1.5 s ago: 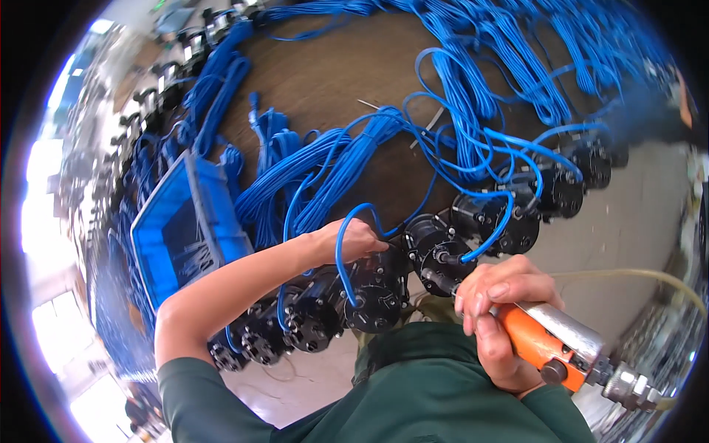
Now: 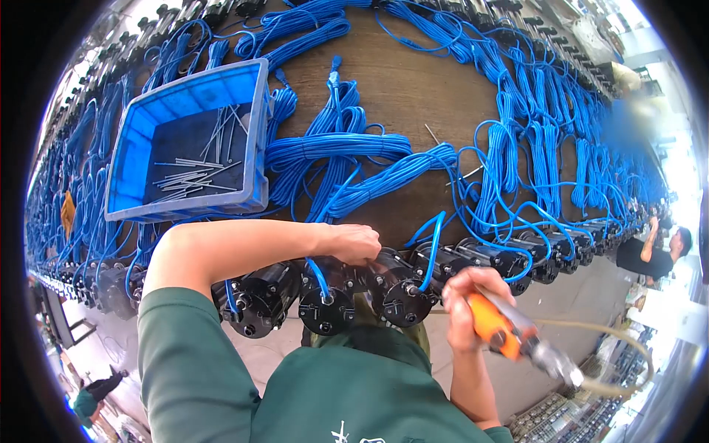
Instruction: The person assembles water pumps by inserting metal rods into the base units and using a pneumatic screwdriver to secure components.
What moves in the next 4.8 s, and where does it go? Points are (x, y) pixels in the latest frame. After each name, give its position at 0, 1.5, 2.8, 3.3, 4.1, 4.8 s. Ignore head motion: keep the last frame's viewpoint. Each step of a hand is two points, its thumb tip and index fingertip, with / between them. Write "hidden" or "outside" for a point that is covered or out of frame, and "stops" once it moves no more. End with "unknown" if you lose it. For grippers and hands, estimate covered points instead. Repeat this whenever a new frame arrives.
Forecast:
orange pneumatic screwdriver: (495, 323) (520, 385) (477, 333) (446, 349) (455, 266) (447, 308)
left hand: (363, 264)/(361, 259) (394, 291)/(406, 289) (402, 279)/(411, 275) (407, 281)/(357, 275) (396, 286)/(363, 260) (413, 298)/(371, 265)
right hand: (458, 301)/(475, 274) (482, 375)/(485, 361) (442, 331)/(439, 321) (403, 348)/(390, 341) (430, 281)/(431, 273) (392, 298)/(390, 285)

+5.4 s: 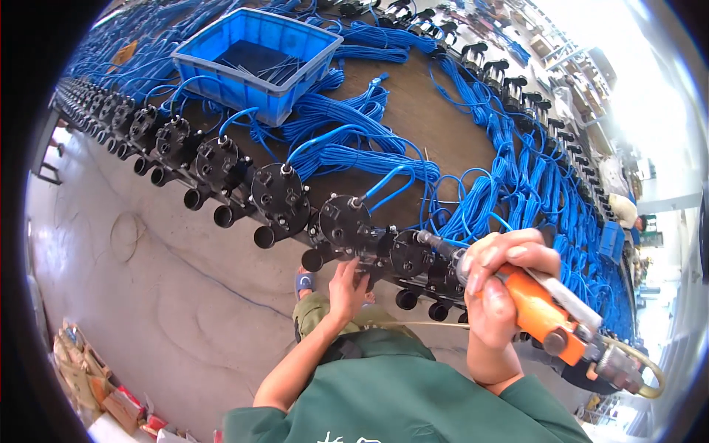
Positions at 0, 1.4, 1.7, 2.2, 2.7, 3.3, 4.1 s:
orange pneumatic screwdriver: (537, 310) (557, 282) (573, 264) (495, 262) (483, 261) (452, 239) (520, 303)
left hand: (364, 276)/(360, 261) (402, 194)/(404, 192) (388, 242)/(394, 252) (384, 251)/(387, 251) (360, 237)/(368, 237) (366, 244)/(368, 240) (391, 282)/(401, 285)
right hand: (479, 276)/(503, 244) (528, 269)/(540, 255) (557, 260)/(569, 261) (467, 243)/(480, 240) (458, 240)/(469, 229) (422, 221)/(436, 211) (494, 296)/(508, 264)

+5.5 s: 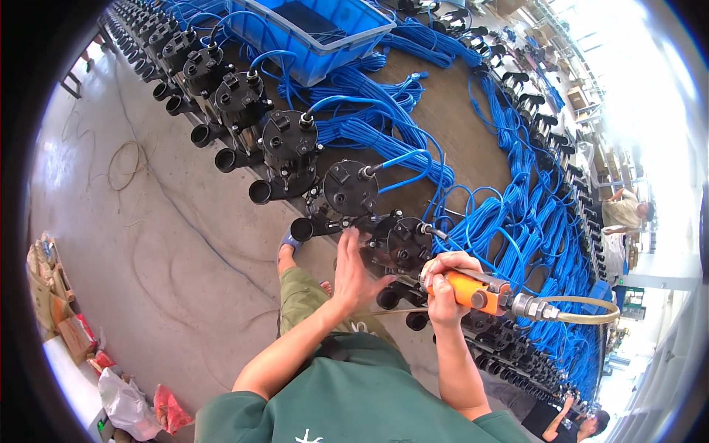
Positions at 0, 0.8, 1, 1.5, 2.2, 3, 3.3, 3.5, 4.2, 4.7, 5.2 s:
orange pneumatic screwdriver: (471, 291) (462, 250) (484, 209) (449, 207) (494, 284) (504, 292) (477, 284) (465, 283) (571, 358) (539, 361) (521, 312)
left hand: (384, 271)/(357, 230) (384, 265)/(361, 219) (386, 268)/(365, 222) (382, 265)/(359, 220) (365, 274)/(351, 250) (380, 277)/(380, 273) (375, 276)/(377, 275) (372, 276)/(375, 275) (489, 215)/(487, 211) (413, 262)/(416, 275) (412, 269)/(412, 266)
right hand: (436, 275)/(447, 256) (421, 228)/(432, 202) (451, 191)/(465, 174) (422, 187)/(432, 171) (471, 255)/(488, 243) (475, 274)/(490, 254) (452, 284)/(459, 272) (440, 287)/(446, 277) (553, 336)/(567, 327) (517, 338)/(534, 335) (502, 286)/(513, 283)

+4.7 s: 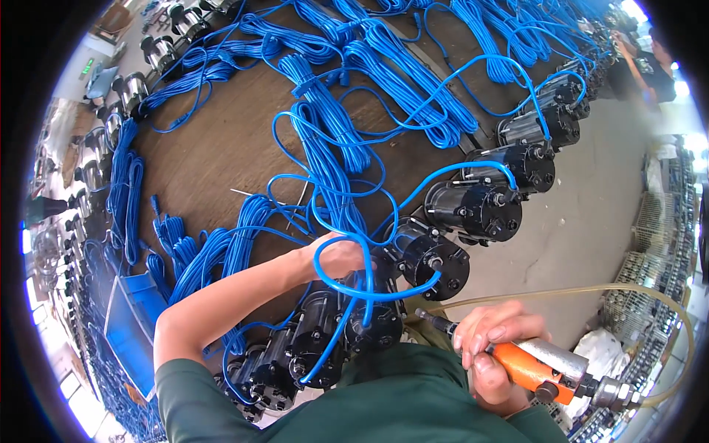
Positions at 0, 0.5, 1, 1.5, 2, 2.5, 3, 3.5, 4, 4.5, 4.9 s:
orange pneumatic screwdriver: (534, 368) (432, 350) (431, 338) (368, 419) (363, 399) (511, 410) (487, 378) (457, 349) (414, 422) (333, 332) (396, 376)
left hand: (355, 268)/(373, 263) (364, 271)/(361, 266) (335, 286)/(339, 278) (345, 289)/(348, 282) (314, 282)/(308, 277) (408, 314)/(415, 312) (400, 267)/(400, 266) (395, 274)/(402, 268) (404, 278)/(335, 296) (405, 272)/(341, 282) (398, 277)/(343, 293)
right hand: (474, 356)/(497, 334) (382, 328)/(385, 308) (384, 316)/(391, 294) (333, 386)/(329, 381) (333, 378)/(317, 370) (463, 405)/(462, 387) (451, 368)/(427, 359) (416, 348)/(405, 345) (367, 403)/(337, 403) (312, 336)/(291, 334) (368, 374)/(347, 375)

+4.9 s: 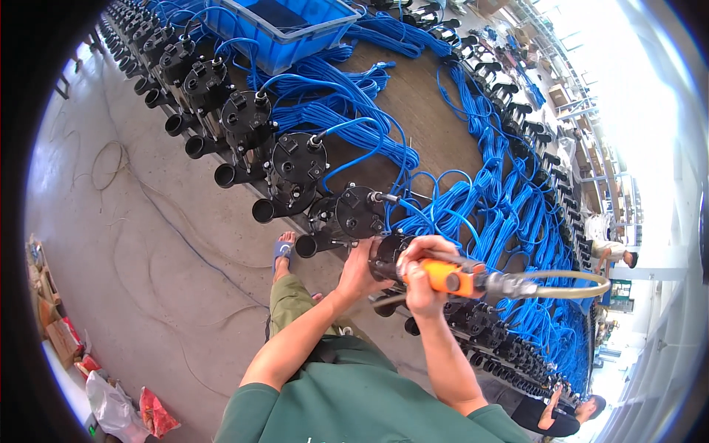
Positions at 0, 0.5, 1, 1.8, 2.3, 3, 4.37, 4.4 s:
orange pneumatic screwdriver: (449, 277) (474, 303) (493, 283) (511, 324) (464, 301) (548, 344) (512, 313) (512, 313)
left hand: (390, 279)/(376, 236) (387, 278)/(371, 230) (384, 277)/(368, 229) (381, 287)/(382, 280) (382, 284)/(383, 278) (427, 264)/(432, 271) (412, 283)/(412, 289) (412, 283)/(412, 289)
right hand: (414, 261)/(424, 242) (441, 287)/(454, 269) (465, 259)/(480, 246) (483, 307)/(497, 287) (442, 300)/(448, 287) (530, 329)/(542, 322) (496, 294)/(507, 291) (497, 295)/(508, 292)

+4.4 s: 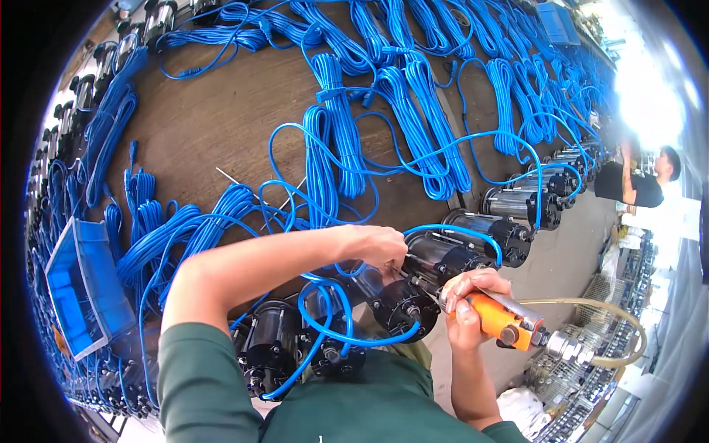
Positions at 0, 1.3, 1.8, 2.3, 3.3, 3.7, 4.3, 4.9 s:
orange pneumatic screwdriver: (498, 318) (504, 309) (495, 311) (517, 353) (437, 375) (425, 351) (451, 340) (451, 351)
left hand: (385, 268)/(391, 270) (385, 267)/(389, 269) (384, 266)/(386, 264) (350, 285)/(352, 278) (355, 283)/(352, 279) (352, 276)/(353, 268) (356, 264)/(373, 253) (360, 278)/(359, 276)
right hand: (462, 301)/(478, 279) (464, 297)/(481, 264) (454, 296)/(469, 267) (467, 334)/(490, 305) (386, 350)/(382, 344) (379, 339)/(368, 338) (401, 336)/(392, 328) (399, 341)/(397, 329)

